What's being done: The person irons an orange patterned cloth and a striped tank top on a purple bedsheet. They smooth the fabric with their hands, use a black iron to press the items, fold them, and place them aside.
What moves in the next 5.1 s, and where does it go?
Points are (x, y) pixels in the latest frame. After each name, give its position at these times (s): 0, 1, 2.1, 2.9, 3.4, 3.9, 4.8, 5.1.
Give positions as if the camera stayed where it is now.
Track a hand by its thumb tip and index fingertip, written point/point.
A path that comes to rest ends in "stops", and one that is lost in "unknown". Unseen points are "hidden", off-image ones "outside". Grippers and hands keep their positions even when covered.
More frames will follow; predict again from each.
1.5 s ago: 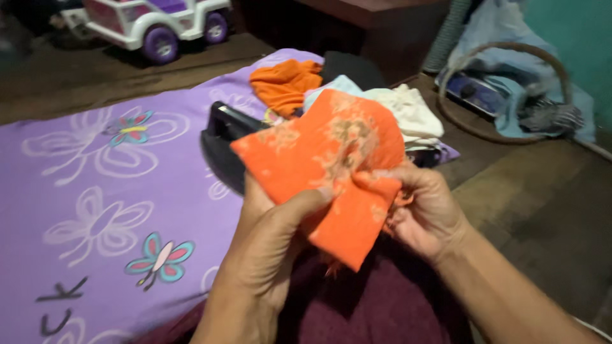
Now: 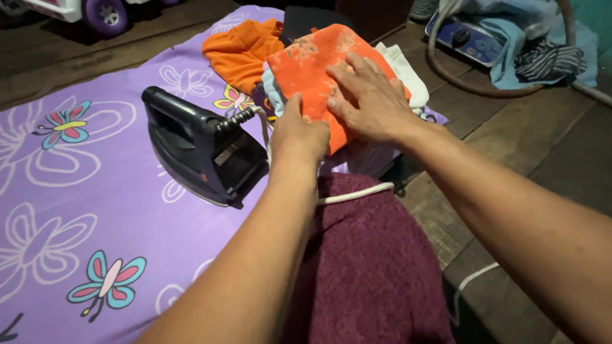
orange floral cloth: (325, 81) hidden hidden (127, 182) stops
left hand: (319, 124)/(295, 94) outside unknown
right hand: (333, 107)/(334, 71) outside unknown

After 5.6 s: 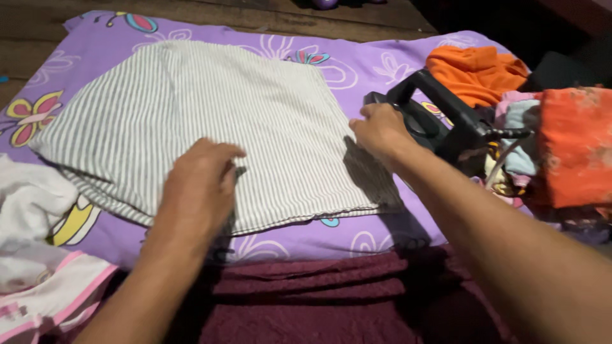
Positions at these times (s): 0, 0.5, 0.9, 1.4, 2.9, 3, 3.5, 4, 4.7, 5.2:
striped tank top: (215, 134) (210, 131) (210, 132) (216, 135) (181, 138) (183, 139) (196, 137) (194, 136) (203, 140) (205, 137)
black iron: (435, 126) (435, 126) (435, 126) (431, 134) (320, 168) (322, 171) (302, 163) (359, 169) (399, 134) (444, 123)
left hand: (235, 166)/(241, 155) (283, 184)/(277, 155) (258, 177)/(253, 148) (279, 200)/(279, 171) (157, 194)/(149, 207) (159, 189)/(148, 207) (157, 188)/(160, 221) (162, 193)/(163, 226) (171, 200)/(165, 229) (171, 193)/(165, 201)
right hand: (353, 124)/(362, 118) (363, 104)/(373, 99) (322, 158)/(322, 132) (430, 97)/(439, 98) (329, 138)/(316, 118) (330, 148)/(313, 129) (299, 126)/(301, 106) (364, 134)/(354, 115) (396, 94)/(409, 85) (309, 191)/(321, 135)

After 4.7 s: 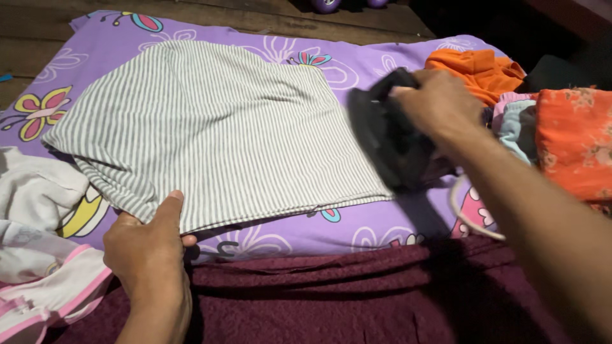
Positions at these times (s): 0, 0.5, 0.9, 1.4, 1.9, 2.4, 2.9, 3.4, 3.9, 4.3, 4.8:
striped tank top: (206, 136) (208, 132) (217, 119) (231, 113) (235, 107) outside (247, 123) (232, 130) (241, 128) (248, 115) (237, 117)
black iron: (397, 132) (440, 127) stops
left hand: (174, 193)/(167, 222) (174, 186)/(168, 194) (160, 144)/(164, 137) (20, 106)/(49, 92) (6, 144)/(11, 126) (26, 135)/(1, 117) (79, 186)/(60, 152) (56, 187)/(18, 167) (65, 104)/(71, 98) (164, 51)/(150, 43) (100, 103)/(68, 83)
right hand: (394, 94)/(407, 86) (309, 186)/(322, 132) (322, 183)/(311, 168) (449, 134)/(432, 114) (470, 68)/(441, 62) outside (419, 162)/(402, 153) (371, 156)/(361, 134) (167, 186)/(148, 165) (169, 163)/(151, 150) (178, 175)/(161, 156)

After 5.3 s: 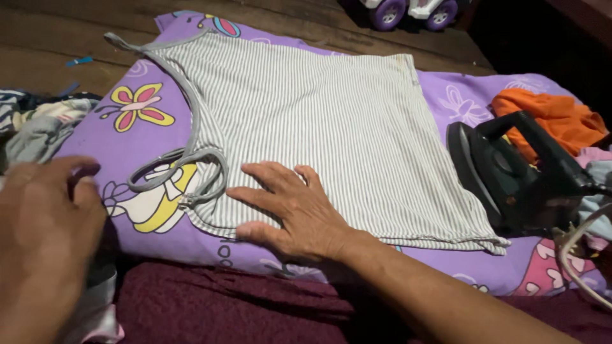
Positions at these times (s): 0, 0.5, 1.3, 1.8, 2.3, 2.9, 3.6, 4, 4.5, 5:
striped tank top: (311, 143) (290, 144) (287, 131) (279, 130) (287, 121) (284, 143) (291, 122) (289, 129) (294, 132) (296, 130)
left hand: (89, 181)/(91, 158) (111, 172)/(126, 149) (180, 196)/(193, 176) (255, 203)/(262, 190) (231, 193)/(235, 180) (203, 193)/(208, 185) (229, 137)/(234, 126) (106, 207)/(119, 171) (102, 128)/(93, 119) (107, 157)/(87, 133)
right hand: (240, 233)/(231, 194) (249, 251)/(237, 205) (357, 232)/(347, 206) (420, 236)/(402, 205) (455, 228)/(446, 209) (501, 216)/(487, 213) (422, 150)/(446, 115) (265, 179)/(256, 158) (274, 178)/(257, 153) (273, 177)/(254, 150)

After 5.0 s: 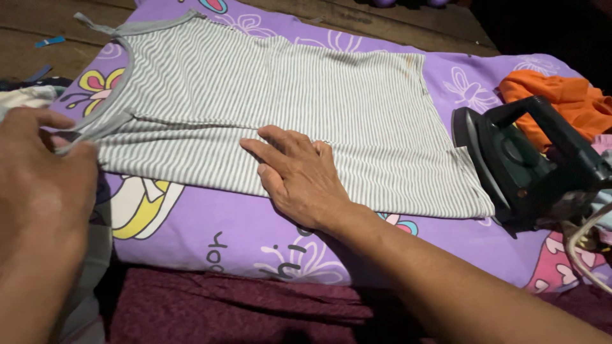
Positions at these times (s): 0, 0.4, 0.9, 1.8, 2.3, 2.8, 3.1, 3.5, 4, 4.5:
striped tank top: (292, 119) (283, 150) stops
black iron: (526, 165) (526, 165) (526, 165) (442, 166) (286, 168) (208, 165) (343, 167) (454, 170) (310, 190) (230, 177)
left hand: (87, 148)/(64, 122) (250, 159)/(248, 135) (272, 165)/(281, 130) (284, 183)/(278, 146) (142, 167)/(133, 133) (106, 161)/(107, 136) (175, 163)/(157, 135) (181, 161)/(164, 133) (142, 166)/(125, 132) (145, 170)/(136, 140)
right hand: (267, 169)/(247, 140) (276, 173)/(264, 144) (496, 108)/(502, 87) (499, 127)/(483, 128) (292, 130)/(290, 124) (177, 113)/(203, 99) (350, 117)/(365, 116) (476, 127)/(483, 128) (327, 154)/(317, 136) (217, 119)/(237, 114)

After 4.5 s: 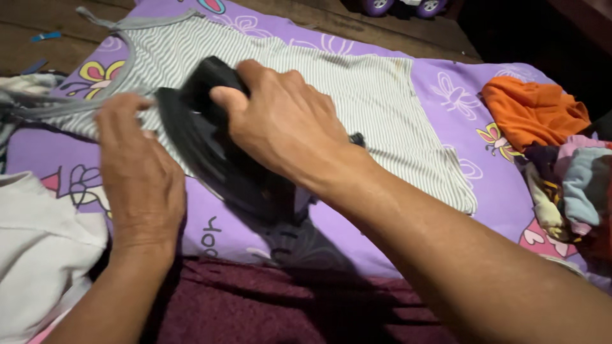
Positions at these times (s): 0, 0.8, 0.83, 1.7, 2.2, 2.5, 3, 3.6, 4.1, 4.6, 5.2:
striped tank top: (277, 105) (277, 105) (277, 105) (277, 105) (277, 105) (277, 105) (289, 106) (285, 123) (290, 133) (295, 140) (276, 146)
black iron: (234, 148) (441, 186) (435, 187) (341, 148) (502, 155) (504, 165) (513, 147) stops
left hand: (156, 140)/(150, 110) (193, 143)/(179, 113) (192, 143)/(178, 113) (188, 150)/(181, 125) (186, 149)/(179, 123) (188, 174)/(200, 144) (175, 150)/(190, 143) (149, 142)/(145, 151) (201, 45)/(192, 27) (204, 45)/(192, 35) (162, 66)/(161, 56)
right hand: (226, 91)/(244, 91) (479, 153)/(467, 140) (471, 157)/(456, 142) (351, 97)/(365, 96) (529, 115)/(541, 121) (491, 142)/(507, 117) (416, 196)/(406, 178) (426, 201)/(405, 195) (388, 96)/(380, 76) (394, 78)/(385, 55) (435, 150)/(430, 137)

